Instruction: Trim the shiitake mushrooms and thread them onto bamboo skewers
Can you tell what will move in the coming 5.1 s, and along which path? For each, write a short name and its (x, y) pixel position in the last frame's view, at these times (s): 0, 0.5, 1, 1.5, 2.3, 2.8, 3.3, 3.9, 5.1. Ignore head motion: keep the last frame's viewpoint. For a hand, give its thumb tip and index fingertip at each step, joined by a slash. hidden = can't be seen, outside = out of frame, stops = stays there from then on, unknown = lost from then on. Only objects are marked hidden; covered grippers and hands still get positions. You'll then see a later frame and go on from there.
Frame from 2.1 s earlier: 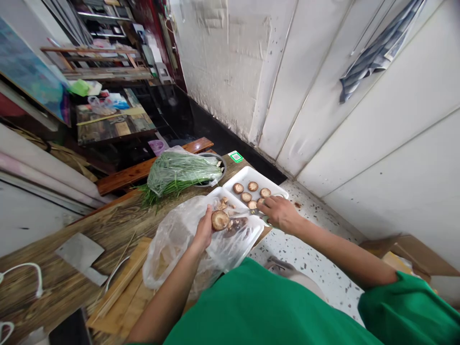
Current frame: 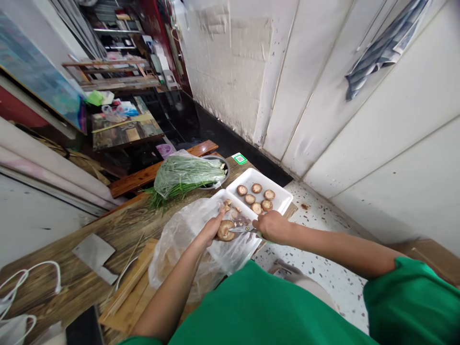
scissors with pale green handles: (249, 229) (251, 224) (237, 217) (236, 217) (249, 216) (259, 241) (253, 238) (245, 235) (240, 208)
small brown shiitake mushroom: (226, 230) (231, 228) (229, 218) (229, 221) (221, 217) (242, 206) (259, 197) stops
translucent plastic mushroom bag: (187, 247) (187, 247) (187, 247) (187, 247) (187, 247) (187, 247) (187, 247) (191, 248) (201, 234)
left hand: (227, 211)/(228, 222) (229, 215)/(238, 225) (224, 214)/(229, 212) (225, 216)/(227, 212) (219, 213)/(222, 210) unknown
right hand: (259, 232)/(259, 229) (259, 222)/(259, 222) (236, 220)/(235, 211) (232, 222)/(228, 215) (246, 223)/(243, 219) (262, 250)/(258, 246) unknown

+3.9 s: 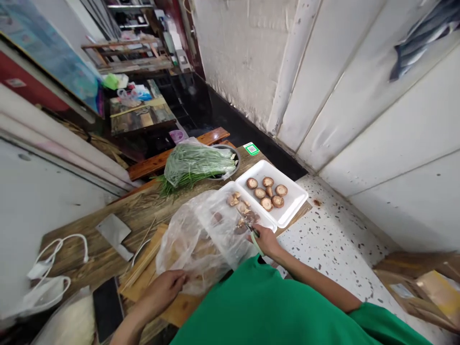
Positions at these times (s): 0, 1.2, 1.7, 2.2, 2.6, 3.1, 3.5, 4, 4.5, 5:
scissors with pale green handles: (252, 233) (248, 205) (250, 205) (232, 212) (239, 217) (247, 231) (246, 229) (247, 230) (251, 231) (264, 216)
large pale shiitake mushroom: hidden hidden hidden (216, 241) (214, 226) (223, 211) (226, 208) (228, 209) (232, 214) (231, 216)
translucent plastic mushroom bag: (198, 240) (207, 230) (210, 226) (198, 235) (194, 244) stops
right hand: (250, 236)/(250, 231) (250, 214)/(243, 207) (251, 212)/(245, 204) (230, 219)/(226, 213) (230, 224)/(231, 219) (246, 244)/(249, 230) (244, 241)/(248, 226) (241, 241)/(251, 231) (248, 240)/(255, 235) (275, 221)/(271, 211)

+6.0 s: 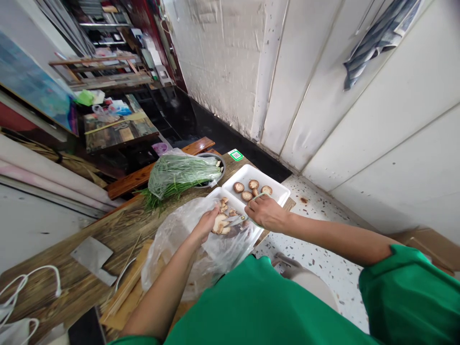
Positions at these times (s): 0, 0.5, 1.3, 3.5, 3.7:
scissors with pale green handles: (243, 217) (243, 222) (230, 215) (281, 226) (267, 224)
large pale shiitake mushroom: (221, 224) (222, 228) (223, 220) (263, 188) (261, 192)
left hand: (221, 205)/(225, 214) (225, 210)/(227, 221) (221, 213)/(223, 209) (266, 175)/(264, 175) (227, 187)/(227, 195)
right hand: (250, 211)/(251, 211) (253, 216)/(254, 219) (229, 221)/(226, 212) (273, 225)/(273, 222) (260, 224)/(260, 220)

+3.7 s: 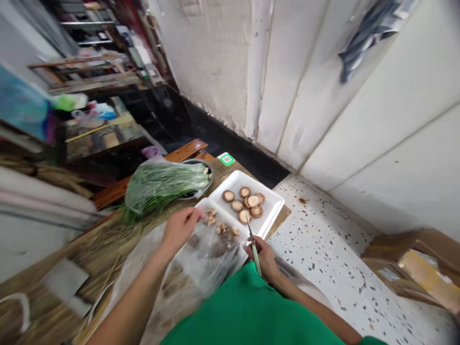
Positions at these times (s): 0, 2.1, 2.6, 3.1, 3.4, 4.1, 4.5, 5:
scissors with pale green handles: (254, 246) (201, 236) (214, 250) (224, 240) (220, 240) (221, 247) (230, 231) (232, 233)
large brown-rimmed shiitake mushroom: hidden (169, 279) (166, 265) (187, 249) (191, 250) (193, 256) (186, 227) (186, 235)
translucent plastic mushroom bag: (162, 278) (156, 289) (131, 306) stops
left hand: (203, 210)/(204, 217) (174, 288)/(176, 260) (154, 268)/(169, 248) (178, 233)/(199, 242) (183, 231)/(205, 242) (193, 234)/(209, 249) (175, 226)/(188, 220) (174, 235)/(186, 215)
right hand: (245, 248)/(247, 241) (197, 244)/(192, 233) (207, 256)/(207, 241) (238, 236)/(229, 229) (229, 236)/(225, 229) (231, 239)/(235, 238) (239, 236)/(238, 229) (240, 241)/(237, 228)

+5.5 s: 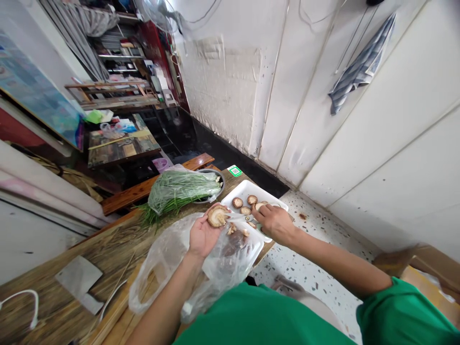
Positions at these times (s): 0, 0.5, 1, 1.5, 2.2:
scissors with pale green handles: (251, 218) (250, 221) (251, 224) (244, 239) (231, 244)
large brown-rimmed shiitake mushroom: (217, 216) (222, 218) (225, 220) (215, 214) (211, 226)
left hand: (209, 214)/(218, 203) (215, 217)/(223, 208) (217, 219)/(223, 212) (209, 218)/(206, 204) (207, 228)/(205, 219)
right hand: (260, 220)/(253, 211) (253, 229)/(254, 218) (260, 227)/(258, 224) (239, 247)/(245, 243) (227, 252)/(234, 248)

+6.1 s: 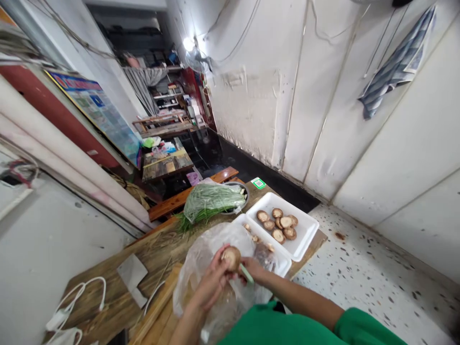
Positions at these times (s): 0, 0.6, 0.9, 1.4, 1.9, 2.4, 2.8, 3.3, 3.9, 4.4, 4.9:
scissors with pale green handles: (243, 269) (274, 243) (271, 242) (265, 247) (265, 252) (274, 249) (272, 237) (268, 236) (269, 246) stops
round brown shiitake mushroom: (231, 259) (242, 236) (241, 229) (242, 228) (245, 235) (242, 235) (244, 240) (243, 236) (246, 242) (244, 235) (245, 231)
left hand: (230, 256)/(231, 242) (234, 233)/(241, 231) (235, 230)/(237, 223) (238, 231)/(235, 222) (240, 237)/(239, 230) (236, 230)/(239, 230) (236, 224)/(244, 231) (235, 221)/(244, 230) (240, 224)/(246, 236) (234, 222)/(243, 230) (237, 224)/(244, 226)
right hand: (232, 267)/(234, 273) (279, 251)/(277, 237) (275, 254)/(275, 241) (263, 256)/(267, 244) (263, 265)/(271, 257) (275, 261)/(281, 248) (283, 239)/(277, 232) (280, 242)/(274, 233) (275, 252)/(280, 247) (278, 255)/(282, 246) (273, 252)/(277, 248)

